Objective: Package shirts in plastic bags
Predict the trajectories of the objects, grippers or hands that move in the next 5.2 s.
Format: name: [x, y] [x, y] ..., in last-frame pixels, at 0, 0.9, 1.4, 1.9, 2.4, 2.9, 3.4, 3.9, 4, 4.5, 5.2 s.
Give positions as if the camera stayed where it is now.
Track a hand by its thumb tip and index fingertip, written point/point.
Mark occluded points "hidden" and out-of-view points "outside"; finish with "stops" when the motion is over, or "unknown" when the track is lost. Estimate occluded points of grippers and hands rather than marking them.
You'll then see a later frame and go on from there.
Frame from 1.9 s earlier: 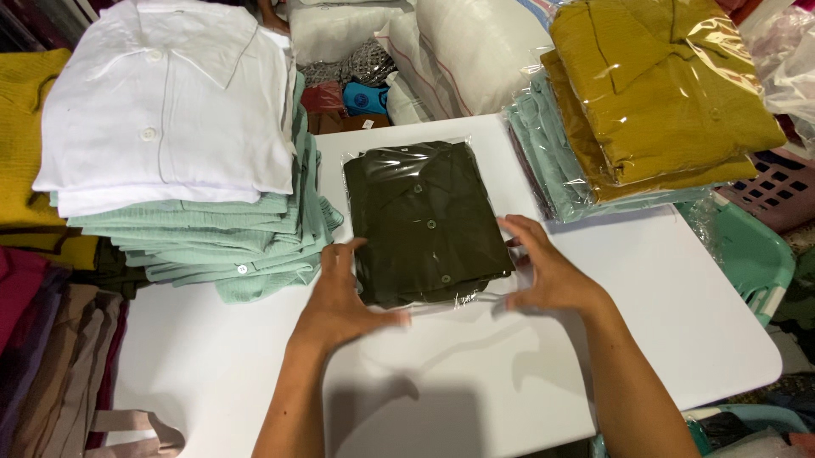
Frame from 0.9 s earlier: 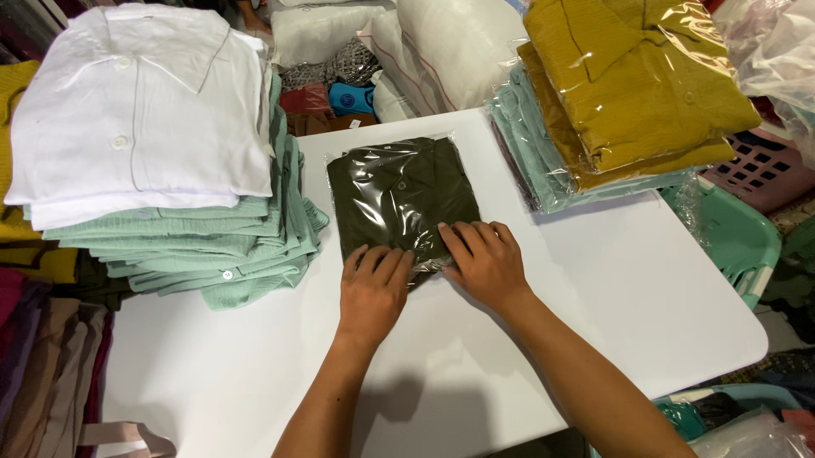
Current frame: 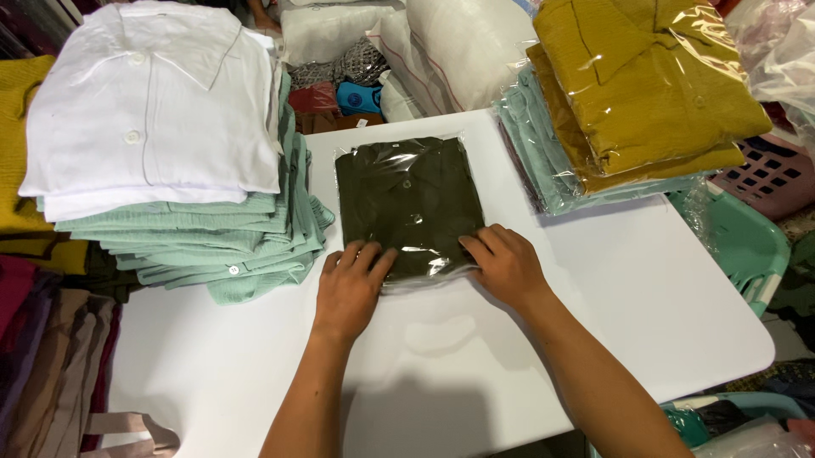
dark olive shirt in clear plastic bag: [410, 211] [414, 212] [413, 213] [414, 214] [409, 222] [404, 222] [404, 221] [411, 214] [396, 189] [428, 249] [426, 241]
left hand: [375, 272]/[390, 253] [365, 325]/[369, 310] [359, 263]/[353, 276] [373, 275]/[357, 284] [370, 287]/[350, 280] [360, 270]/[344, 277] [373, 263]/[356, 257] [325, 238]/[338, 247] [312, 233]/[332, 246] [381, 257]/[371, 265] [372, 271]/[357, 275]
right hand: [475, 254]/[465, 243] [497, 261]/[497, 260] [502, 306]/[527, 297] [471, 256]/[480, 211] [457, 227]/[475, 199] [371, 226]/[374, 180] [340, 197]/[361, 181] [364, 169]/[389, 168] [383, 132]/[400, 136] [485, 202]/[483, 199] [485, 233]/[492, 224]

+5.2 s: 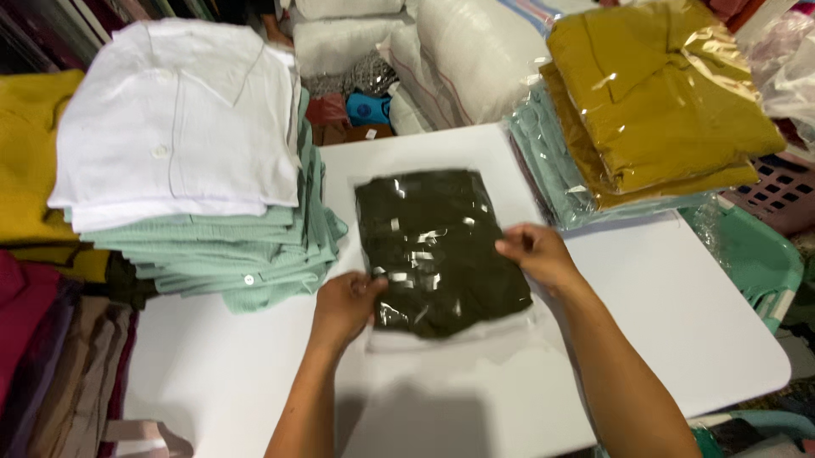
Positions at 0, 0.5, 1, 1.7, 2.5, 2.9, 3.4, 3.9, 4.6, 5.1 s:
dark olive shirt in clear plastic bag: [439, 253] [437, 237] [435, 231] [436, 234] [435, 237] [435, 221] stops
left hand: [386, 282]/[371, 286] [420, 317]/[422, 283] [405, 289]/[415, 282] [391, 311]/[409, 304] [384, 296]/[373, 309] [382, 280]/[375, 281] [385, 304]/[377, 300] [378, 314]/[376, 309] [374, 317]/[379, 313] [371, 317]/[377, 311]
right hand: [497, 245]/[505, 236] [495, 316]/[495, 246] [503, 279]/[504, 277] [506, 292]/[503, 282] [510, 283]/[516, 276] [519, 267]/[522, 256] [531, 271]/[533, 255] [535, 265]/[530, 246] [381, 323]/[378, 320] [383, 326]/[389, 328]

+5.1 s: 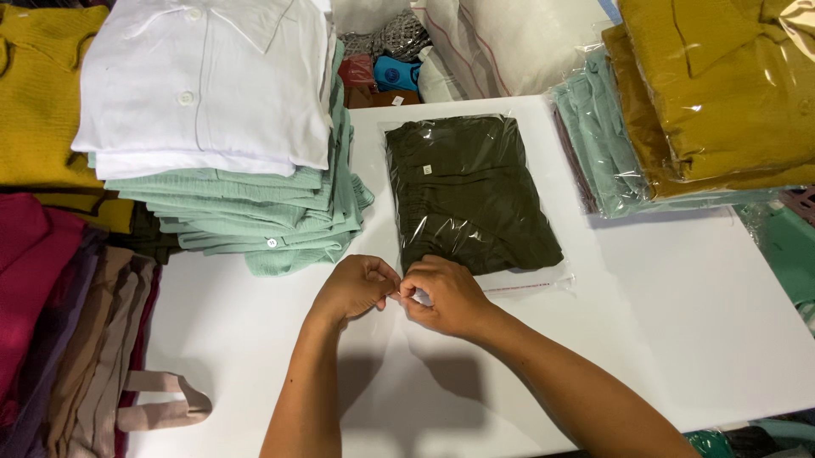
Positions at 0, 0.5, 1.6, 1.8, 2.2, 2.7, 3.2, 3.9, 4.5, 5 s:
thin adhesive backing strip: [490, 290] [498, 287] [476, 297] [485, 299] [488, 298] [499, 302] [539, 296] [588, 289] [656, 379] [635, 455]
left hand: [393, 291]/[398, 284] [391, 290]/[398, 285] [395, 292]/[399, 287] [394, 291]/[399, 286] [395, 290]/[399, 285] [393, 289]/[397, 284] [395, 289]/[399, 284] [401, 286]/[401, 284] [393, 281]/[392, 284] [386, 275]/[385, 269]
right hand: [405, 302]/[411, 304] [439, 295]/[437, 293] [476, 306]/[471, 304] [489, 314]/[498, 323] [499, 309]/[501, 313] [502, 302]/[502, 304] [539, 313]/[540, 316] [599, 289]/[596, 289] [682, 365]/[675, 356] outside/[653, 444]

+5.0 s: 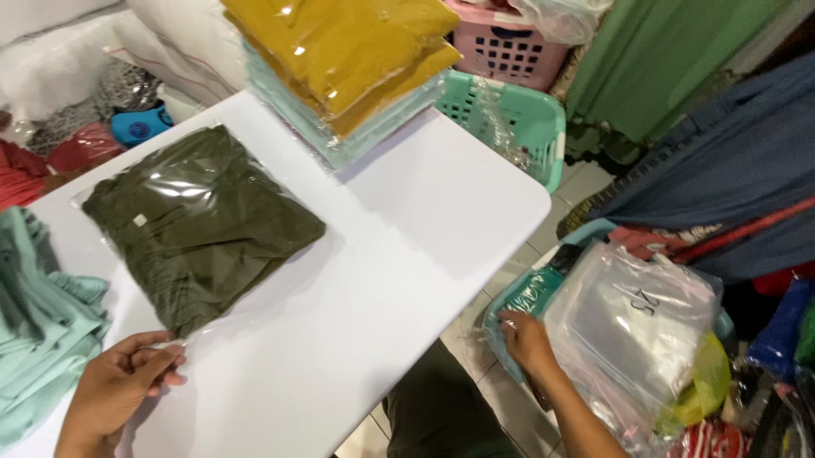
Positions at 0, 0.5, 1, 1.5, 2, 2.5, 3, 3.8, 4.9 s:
dark olive shirt in clear plastic bag: [201, 229] [196, 231] [195, 230] [188, 239] [196, 234] [192, 234] [182, 221] [203, 223] [182, 226]
left hand: [176, 349]/[176, 343] [155, 365]/[149, 340] [174, 353]/[180, 356] [160, 365]/[168, 360] [160, 363]/[167, 358] [128, 352]/[135, 352] [107, 320]/[121, 319] [145, 327]/[157, 332] [201, 276]/[162, 252]
right hand: [506, 326]/[496, 314] [391, 249]/[380, 243] [327, 232]/[326, 238] [318, 250]/[317, 257] [329, 244]/[334, 246] [328, 235]/[330, 236] [306, 202]/[307, 211] [310, 226]/[319, 230] [227, 255]/[222, 199]

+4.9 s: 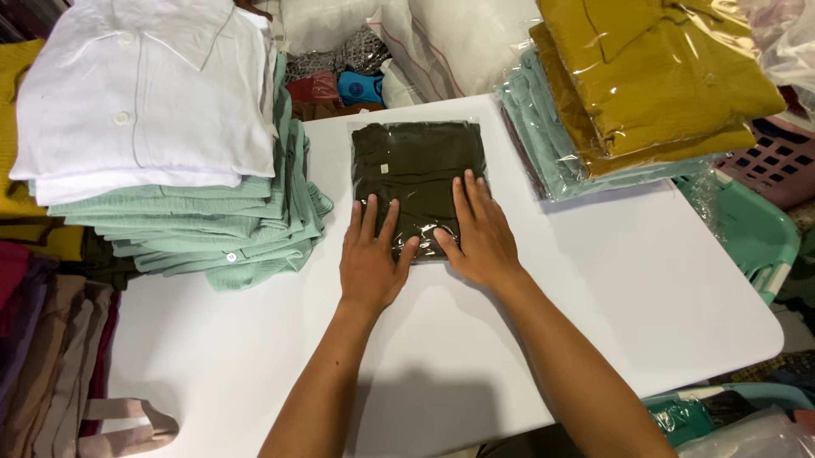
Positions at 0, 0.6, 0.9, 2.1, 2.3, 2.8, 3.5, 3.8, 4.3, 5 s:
dark olive shirt in clear plastic bag: [419, 191] [420, 273] [419, 266] [419, 257] [437, 235] [449, 295] [466, 291] [472, 292] [585, 324] [683, 280]
left hand: [414, 238]/[393, 204] [414, 230]/[399, 199] [411, 230]/[397, 204] [307, 236]/[318, 232] [330, 224]/[325, 210] [378, 252]/[365, 259] [361, 255]/[350, 238] [414, 304]/[390, 260] [533, 332]/[507, 260] [635, 303]/[612, 247]
right hand: [438, 230]/[457, 182] [424, 235]/[434, 179] [414, 235]/[424, 193] [426, 300]/[416, 277] [522, 226]/[505, 219] [530, 263]/[525, 284] [563, 253]/[582, 242] [459, 267]/[447, 213] [559, 311]/[572, 250] [661, 254]/[690, 220]

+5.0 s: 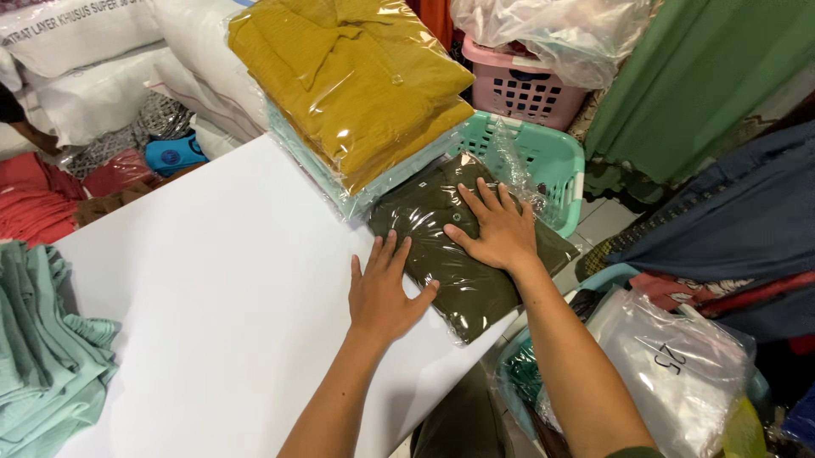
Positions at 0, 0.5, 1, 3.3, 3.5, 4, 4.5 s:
empty clear plastic bag: hidden hidden hidden hidden [591, 447] [594, 434] [534, 379]
left hand: [436, 283]/[408, 239] [438, 300]/[404, 247] [193, 393]/[184, 382] unknown
right hand: [443, 229]/[459, 189] [491, 192]/[491, 186] [366, 300]/[356, 288] [584, 432]/[579, 444] [597, 437]/[596, 448] [609, 452]/[607, 452] [541, 338]/[541, 304]

